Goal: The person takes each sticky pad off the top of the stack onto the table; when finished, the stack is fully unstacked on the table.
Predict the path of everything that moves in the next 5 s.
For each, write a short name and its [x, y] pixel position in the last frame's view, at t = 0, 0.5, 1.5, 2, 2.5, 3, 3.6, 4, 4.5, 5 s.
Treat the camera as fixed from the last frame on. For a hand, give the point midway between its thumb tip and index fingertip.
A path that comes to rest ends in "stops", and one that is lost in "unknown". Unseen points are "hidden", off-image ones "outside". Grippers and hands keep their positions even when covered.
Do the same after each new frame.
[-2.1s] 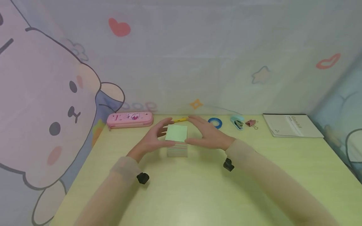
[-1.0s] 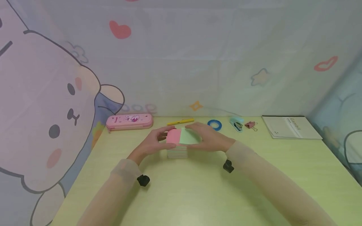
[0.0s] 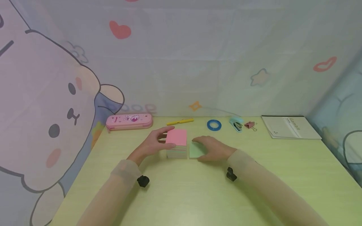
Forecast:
pink sticky pad: [176, 137] [176, 137] [176, 137] [176, 137] [193, 138] [217, 147] [219, 150] [219, 151] [221, 155] [221, 155]
right hand: [193, 147] [192, 148] [180, 134] [174, 135] [189, 136] [211, 143] [212, 147] [212, 148] [195, 139] [175, 137]

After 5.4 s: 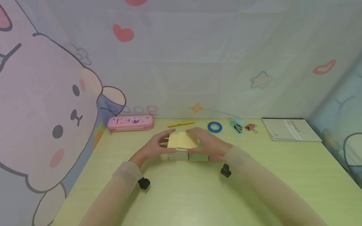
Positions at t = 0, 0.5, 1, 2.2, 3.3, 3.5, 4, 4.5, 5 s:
yellow sticky pad: [187, 140] [222, 145] [238, 150] stops
yellow sticky pad: [173, 142] [173, 142] [173, 142] [173, 142] [178, 142] [178, 141] [190, 142] [217, 145] [248, 146]
right hand: [186, 139] [216, 143] [233, 147] [232, 149] [176, 140] [175, 140] [186, 141] [210, 144] [240, 144]

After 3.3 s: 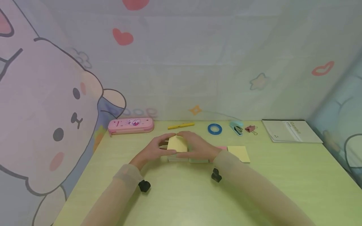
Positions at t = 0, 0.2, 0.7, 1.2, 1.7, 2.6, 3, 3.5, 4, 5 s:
yellow sticky pad: [178, 144] [178, 143] [189, 144] [217, 147] [248, 148] [258, 154] stops
right hand: [176, 143] [174, 142] [185, 143] [210, 146] [239, 146] [250, 151] [249, 151] [249, 151] [250, 151] [194, 140]

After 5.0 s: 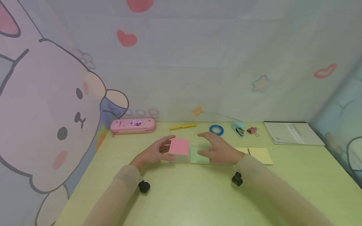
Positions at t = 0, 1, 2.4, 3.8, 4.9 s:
pink sticky pad: [179, 147] [194, 149] [192, 181] [179, 175] [179, 176]
right hand: [196, 141] [194, 147] [197, 177] [187, 171] [174, 149]

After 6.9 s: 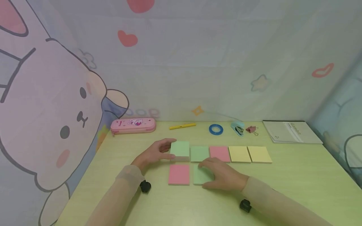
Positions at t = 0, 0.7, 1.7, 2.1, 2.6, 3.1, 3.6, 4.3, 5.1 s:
green sticky pad: [180, 149] [180, 149] [180, 149] [180, 149] [180, 148] [182, 149] [203, 152] [224, 168] [225, 173]
right hand: [198, 172] [196, 172] [195, 167] [187, 152] [177, 147] [182, 148] [199, 152] [219, 167] [220, 171]

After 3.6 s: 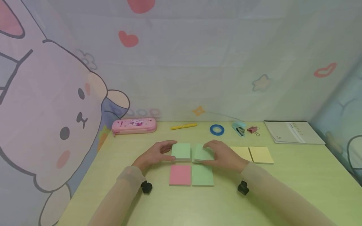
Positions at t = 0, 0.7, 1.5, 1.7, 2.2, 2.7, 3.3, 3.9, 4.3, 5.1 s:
green sticky pad: [204, 153] [225, 168] [226, 174] [225, 175] stops
green sticky pad: [181, 151] [181, 151] [181, 151] [181, 151] [181, 151] [181, 151] [181, 151] [181, 151] [196, 149] [251, 175]
right hand: [200, 153] [220, 168] [221, 172] [220, 173] [219, 173] [220, 173] [197, 155] [182, 150] [197, 148] [247, 174]

